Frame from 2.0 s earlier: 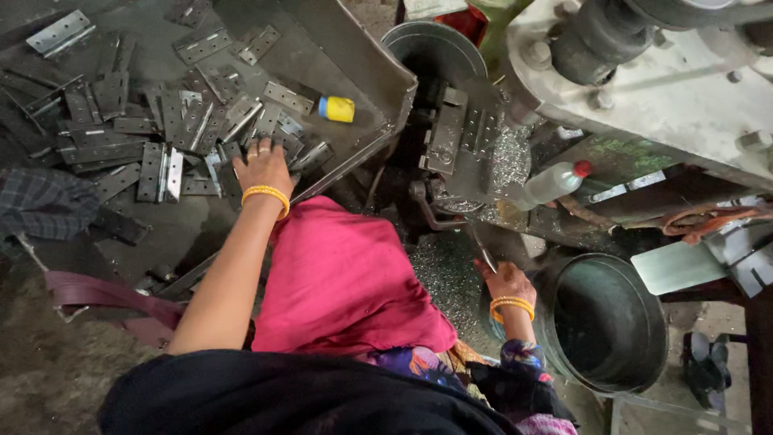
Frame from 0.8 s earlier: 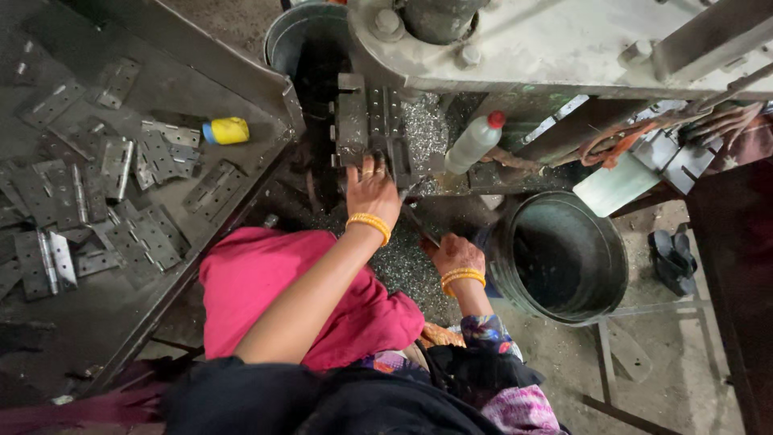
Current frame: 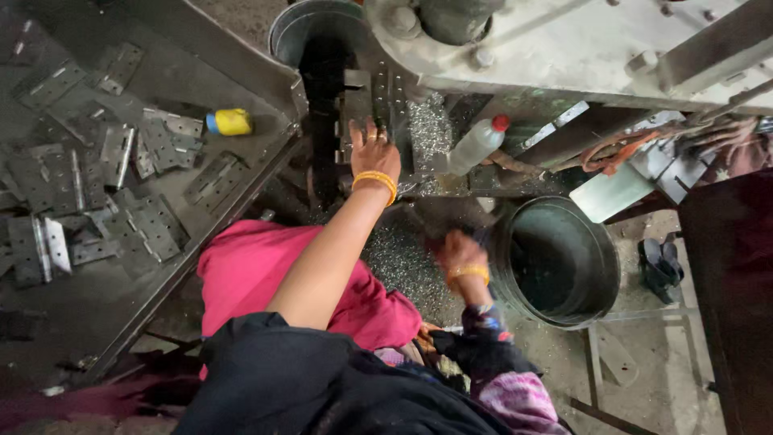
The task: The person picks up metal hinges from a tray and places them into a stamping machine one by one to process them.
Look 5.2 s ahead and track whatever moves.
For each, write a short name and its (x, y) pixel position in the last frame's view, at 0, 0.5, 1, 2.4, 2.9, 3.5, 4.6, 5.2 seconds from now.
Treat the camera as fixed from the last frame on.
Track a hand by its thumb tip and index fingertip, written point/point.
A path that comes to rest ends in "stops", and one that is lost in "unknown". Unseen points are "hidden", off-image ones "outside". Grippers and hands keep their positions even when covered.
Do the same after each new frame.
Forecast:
metal hinge: (215, 182) (215, 182) (215, 182) (215, 182) (215, 182) (215, 182) (215, 182) (168, 182)
left hand: (389, 152)/(386, 138) (381, 140)/(380, 119) (384, 139)/(384, 126) (396, 157)/(385, 140) (382, 166)/(378, 153) (383, 159)/(383, 146) (389, 142)/(386, 128) (194, 198)/(176, 182)
right hand: (435, 250)/(448, 245) (421, 251)/(439, 261) (419, 253)/(439, 263) (433, 242)/(449, 244) (422, 250)/(437, 257) (429, 254)/(441, 255) (421, 253)/(440, 257) (420, 257)/(440, 262)

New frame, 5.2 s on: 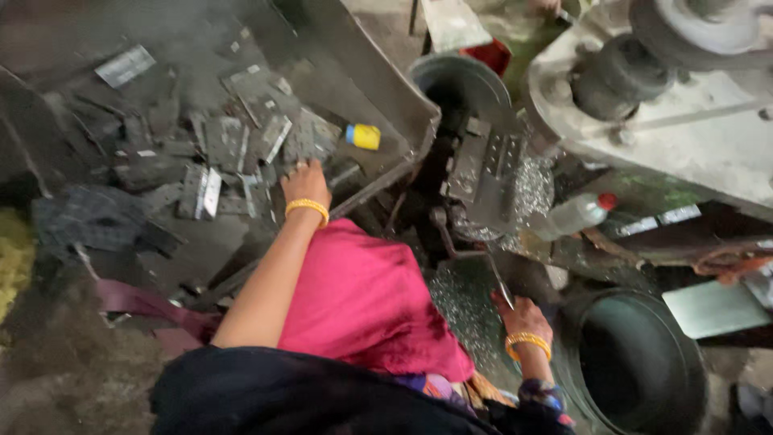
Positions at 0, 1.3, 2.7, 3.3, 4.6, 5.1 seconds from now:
metal hinge: (307, 163) (495, 173) (499, 166) (500, 151) (503, 169) (492, 180)
left hand: (319, 182)/(311, 165) (487, 190)/(485, 172) (490, 185)/(493, 169) (492, 176)/(494, 160) (499, 195)/(494, 179) (488, 197)/(488, 184)

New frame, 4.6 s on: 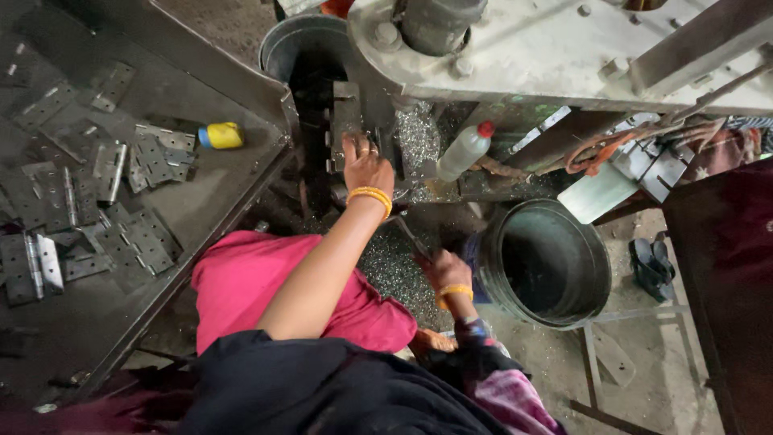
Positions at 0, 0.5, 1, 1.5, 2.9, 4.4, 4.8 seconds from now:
bent metal lever handle: (413, 239) (412, 251) (413, 246) (414, 239) (416, 262) (412, 236) (413, 241)
metal hinge: (372, 144) (366, 158) (366, 149) (368, 139) hidden hidden hidden
metal hinge: hidden hidden hidden hidden (195, 181) (376, 180) (368, 162)
left hand: (384, 169)/(376, 153) (375, 174)/(373, 161) (376, 170)/(378, 152) (374, 161)/(373, 144) (195, 197)/(183, 181) (386, 195)/(390, 183) (375, 178)/(370, 153)
right hand: (415, 256)/(436, 262) (412, 267)/(426, 272) (411, 260)/(431, 266) (427, 252)/(438, 257) (326, 254)/(329, 237) (413, 235)/(437, 217) (421, 253)/(435, 250)

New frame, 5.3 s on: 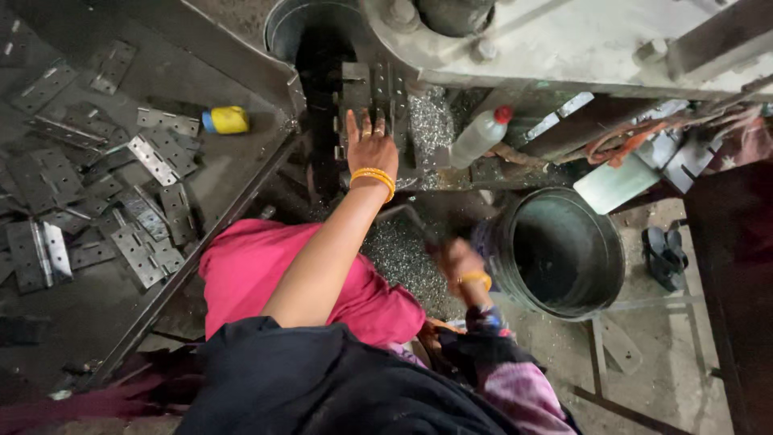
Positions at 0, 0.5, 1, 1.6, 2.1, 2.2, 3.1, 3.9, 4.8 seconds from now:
metal hinge: (379, 122) (373, 120) (379, 104) (397, 122) (385, 143) (385, 143) (379, 121) (378, 119) (375, 113)
left hand: (386, 145)/(384, 132) (379, 144)/(380, 121) (389, 130)/(390, 120) (421, 145)/(423, 128) (391, 171)/(391, 157) (390, 168)/(389, 151) (394, 151)/(381, 125) (380, 145)/(384, 122) (385, 137)/(381, 124)

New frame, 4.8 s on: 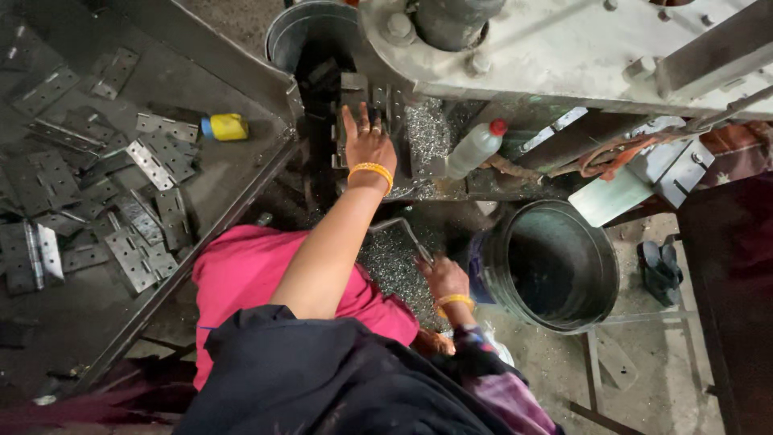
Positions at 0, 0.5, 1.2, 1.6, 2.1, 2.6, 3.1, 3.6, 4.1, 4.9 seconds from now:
bent metal lever handle: (419, 247) (425, 240) (435, 252) (420, 219) (427, 228) (425, 234) (427, 223) (423, 234) (420, 241) (419, 247)
metal hinge: (173, 216) (190, 191) (342, 209) (386, 181) (385, 148) (381, 140) (383, 146) (380, 147) (380, 141) (376, 126)
left hand: (386, 142)/(383, 130) (194, 200)/(193, 194) (341, 221)/(348, 203) (383, 186)/(380, 171) (393, 168)/(393, 135) (385, 164)/(380, 148) (387, 170)/(386, 153) (385, 167)/(383, 149) (393, 163)/(389, 138) (381, 151)/(383, 134)
right hand: (415, 257)/(430, 260) (424, 254)/(446, 257) (349, 232)/(361, 205) (417, 208)/(412, 208) (430, 240)/(446, 236) (426, 244)/(440, 245) (431, 226)/(447, 246) (431, 243)/(443, 250) (419, 253)/(440, 263) (415, 256)/(436, 268)

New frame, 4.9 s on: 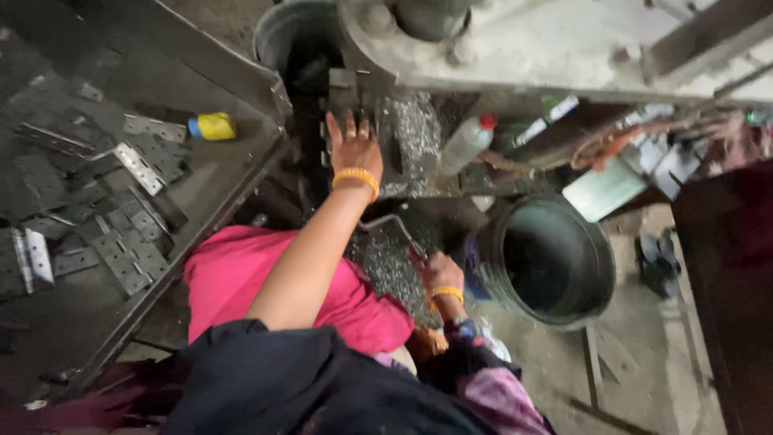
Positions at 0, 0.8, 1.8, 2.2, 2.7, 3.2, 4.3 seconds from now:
bent metal lever handle: (412, 243) (414, 224) (414, 234) (416, 234) (412, 241) (416, 239) (419, 237)
metal hinge: (364, 122) (377, 160) (369, 131) (370, 139) (366, 130) (366, 125) hidden
left hand: (370, 148)/(372, 131) (365, 197)/(363, 172) (380, 159)/(373, 153) (378, 167)/(375, 159) (375, 152)/(371, 135) (373, 156)/(372, 141) (195, 168)/(177, 168)
right hand: (409, 252)/(430, 264) (412, 238)/(435, 247) (417, 249)/(431, 251) (421, 251)/(437, 252) (410, 254)/(434, 263) (413, 256)/(432, 263) (419, 248)/(444, 253)

